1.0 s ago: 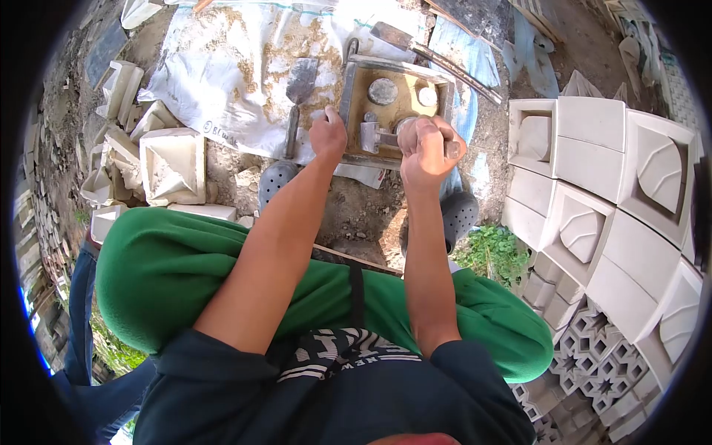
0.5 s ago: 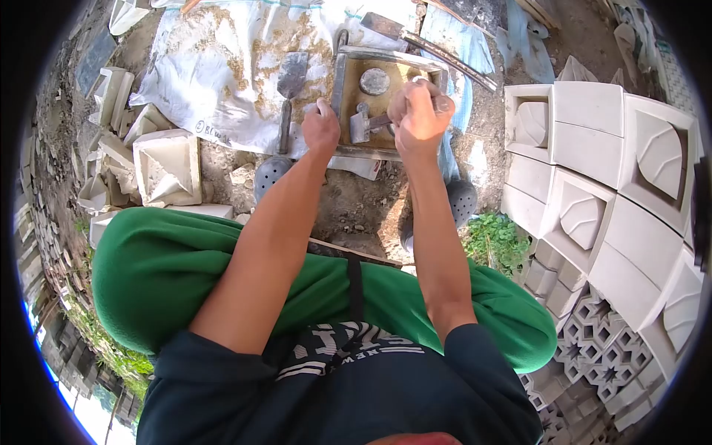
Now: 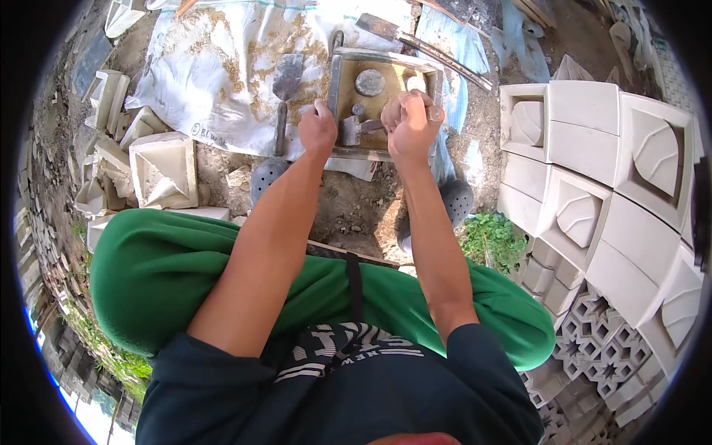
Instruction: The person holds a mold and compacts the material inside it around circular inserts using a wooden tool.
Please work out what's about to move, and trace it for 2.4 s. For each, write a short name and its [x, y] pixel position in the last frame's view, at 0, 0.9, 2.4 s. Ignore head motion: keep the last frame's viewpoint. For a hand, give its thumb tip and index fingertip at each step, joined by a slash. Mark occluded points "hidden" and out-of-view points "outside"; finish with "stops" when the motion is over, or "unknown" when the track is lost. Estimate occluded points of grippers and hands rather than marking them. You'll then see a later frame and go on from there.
right hand: [406, 97]/[410, 121] [408, 97]/[412, 120] [371, 100]/[388, 125]

